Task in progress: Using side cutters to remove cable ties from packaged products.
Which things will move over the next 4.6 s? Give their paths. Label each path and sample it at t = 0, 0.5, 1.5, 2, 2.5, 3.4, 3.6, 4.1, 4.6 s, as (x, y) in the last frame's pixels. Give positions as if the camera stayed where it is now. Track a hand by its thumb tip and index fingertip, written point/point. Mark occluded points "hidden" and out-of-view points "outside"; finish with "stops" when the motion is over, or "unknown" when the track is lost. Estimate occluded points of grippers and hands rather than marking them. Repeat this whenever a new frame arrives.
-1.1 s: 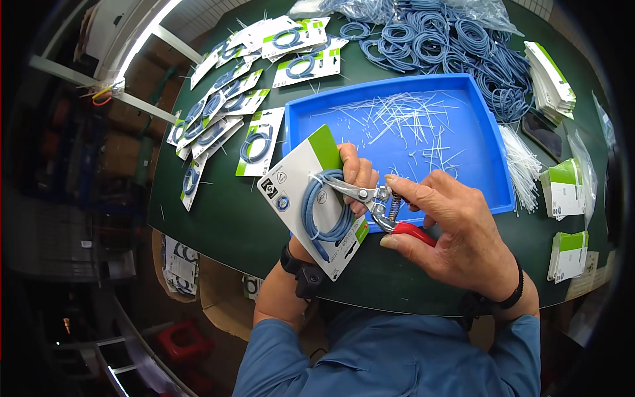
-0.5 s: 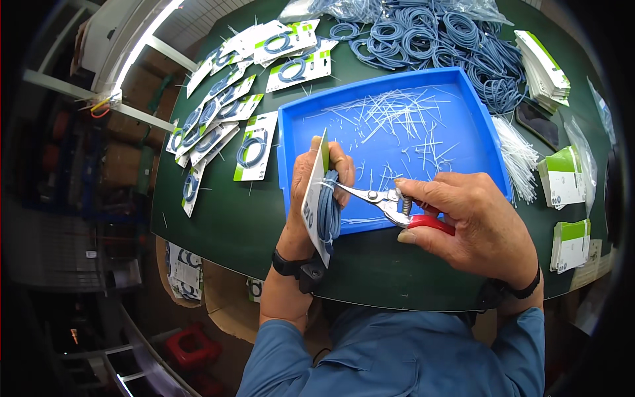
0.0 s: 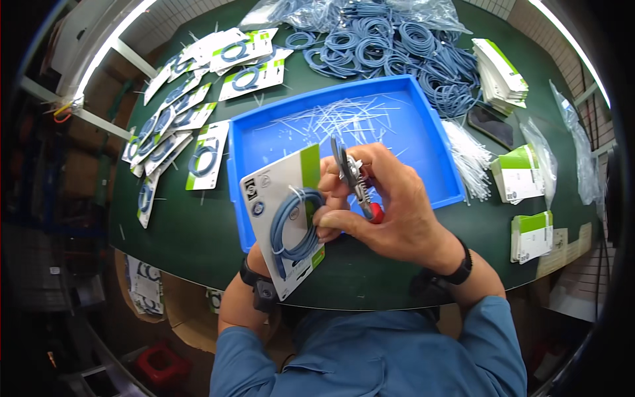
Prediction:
red-handled side cutters: (356, 181) (359, 197) (381, 131) (366, 136) (368, 138) (355, 159) (346, 172) (372, 181) (370, 187)
green-white card with blue cable: (286, 218) (310, 228) (263, 222) (188, 307) hidden hidden hidden hidden hidden
green-white card with blue cable: (206, 156) (206, 156) (206, 156) (206, 156) (206, 156) (177, 167) (222, 162) (310, 163) (309, 171)
left hand: (305, 167)/(337, 172) (330, 182)/(354, 195) (238, 169)/(284, 154) (164, 305)/(166, 296) (172, 233)/(165, 223) (163, 167)/(166, 157) (193, 161)/(206, 144) (290, 161)/(303, 142) (297, 176)/(308, 154)
right hand: (326, 213)/(334, 166) (337, 205)/(338, 173) (398, 147)/(391, 121) (369, 159)/(374, 129) (360, 165)/(363, 117) (358, 192)/(357, 127) (355, 206)/(354, 139) (376, 211)/(385, 157) (371, 217)/(382, 164)

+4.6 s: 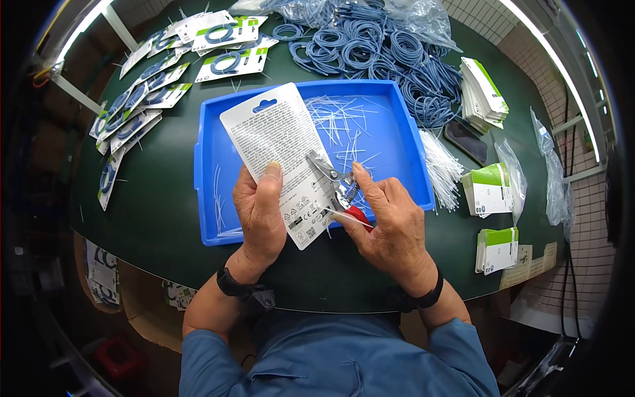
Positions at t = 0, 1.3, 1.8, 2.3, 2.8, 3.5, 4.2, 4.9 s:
red-handled side cutters: (342, 186) (328, 204) (327, 197) (299, 186) (318, 185) (358, 157) (315, 195) (288, 236)
green-white card with blue cable: (282, 163) (261, 154) (261, 151) (257, 146) (265, 140) (200, 165) (180, 184) (179, 196)
left hand: (270, 167)/(283, 145) (239, 146)/(251, 129) (241, 145)/(255, 130) (233, 144)/(254, 129) (246, 140)/(263, 125) (207, 118)/(232, 140) (176, 120)/(195, 164) (164, 131)/(194, 171)
right hand: (340, 217)/(358, 164) (333, 234)/(337, 183) (332, 227)/(337, 179) (305, 217)/(309, 163) (319, 213)/(326, 162) (363, 184)/(369, 139) (317, 231)/(318, 174) (302, 267)/(292, 209)

